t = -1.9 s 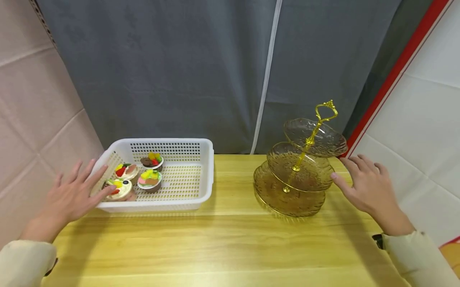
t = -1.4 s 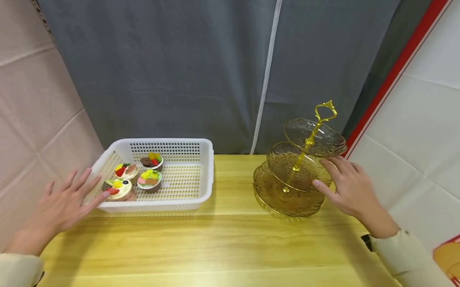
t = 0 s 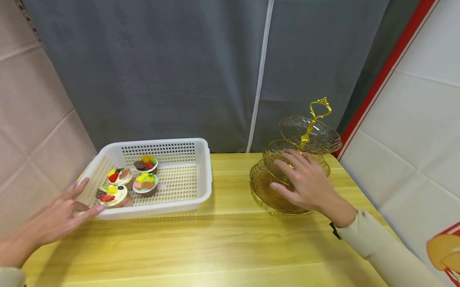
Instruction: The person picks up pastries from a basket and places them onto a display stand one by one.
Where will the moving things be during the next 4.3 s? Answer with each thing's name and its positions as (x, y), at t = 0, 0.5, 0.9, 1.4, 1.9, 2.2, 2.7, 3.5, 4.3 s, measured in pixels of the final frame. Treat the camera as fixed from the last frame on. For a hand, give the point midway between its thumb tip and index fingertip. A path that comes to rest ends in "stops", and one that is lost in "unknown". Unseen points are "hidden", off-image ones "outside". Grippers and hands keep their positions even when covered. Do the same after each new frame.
white plastic basket: (150, 177) (149, 177) (150, 177) (151, 177) (152, 177) (153, 177) (153, 177) (161, 181) (162, 182)
left hand: (90, 213) (93, 213) (93, 213) (94, 214) (96, 215) (97, 216) (98, 217) (106, 221) (104, 215)
right hand: (274, 173) (248, 175) (234, 174) (218, 168) (200, 163) (187, 167) (171, 167) (161, 172) (154, 176)

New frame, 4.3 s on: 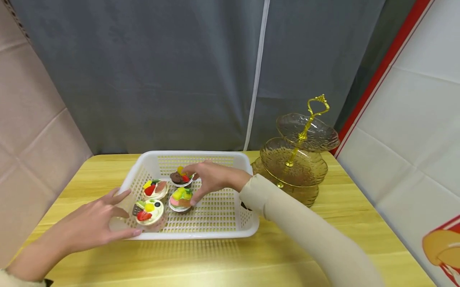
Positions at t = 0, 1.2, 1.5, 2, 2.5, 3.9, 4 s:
brown cupcake with green, yellow and pink topping: (181, 200) (180, 199) (178, 200) (176, 201) (176, 196) (205, 171) (211, 168)
left hand: (132, 228) (127, 222) (127, 222) (127, 222) (128, 220) stops
right hand: (184, 189) (179, 200) (177, 203) (174, 205) (173, 199) (202, 171) (208, 168)

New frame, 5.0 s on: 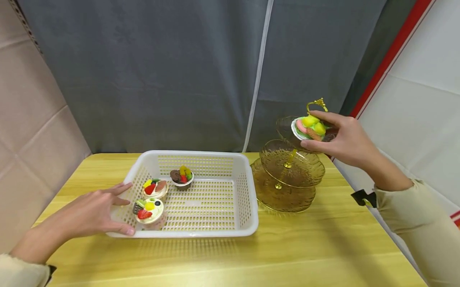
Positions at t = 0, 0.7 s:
brown cupcake with green, yellow and pink topping: (309, 130) (325, 134)
right hand: (309, 129) (325, 132)

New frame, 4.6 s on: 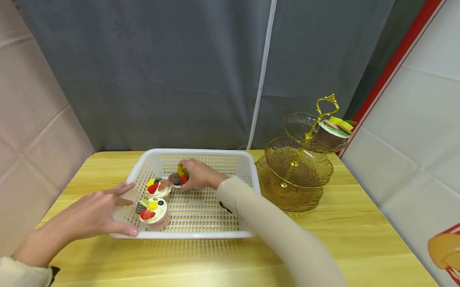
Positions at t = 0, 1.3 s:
chocolate cupcake with fruit: (180, 177) (238, 155)
right hand: (178, 179) (235, 155)

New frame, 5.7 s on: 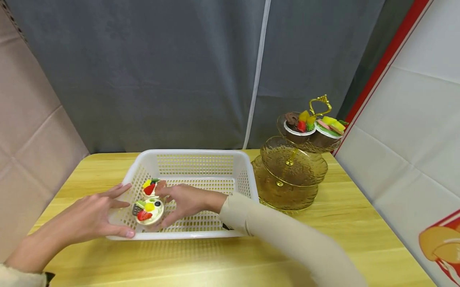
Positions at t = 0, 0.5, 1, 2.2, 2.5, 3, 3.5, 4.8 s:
white cream cupcake with strawberry and blueberry: (149, 213) (148, 215) (147, 215) (161, 185) (181, 171) (214, 165) (239, 164) (288, 164)
right hand: (155, 214) (149, 219) (146, 220) (161, 189) (179, 177) (214, 168) (238, 165) (290, 163)

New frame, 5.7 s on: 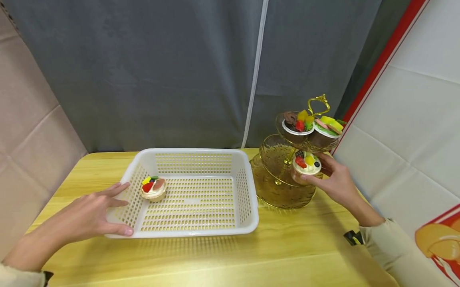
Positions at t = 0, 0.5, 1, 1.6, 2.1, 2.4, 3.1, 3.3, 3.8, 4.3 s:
right hand: (308, 165) (312, 164) (309, 170) (261, 164) (229, 157) (211, 157) (179, 164) (171, 170) (158, 181) (151, 188)

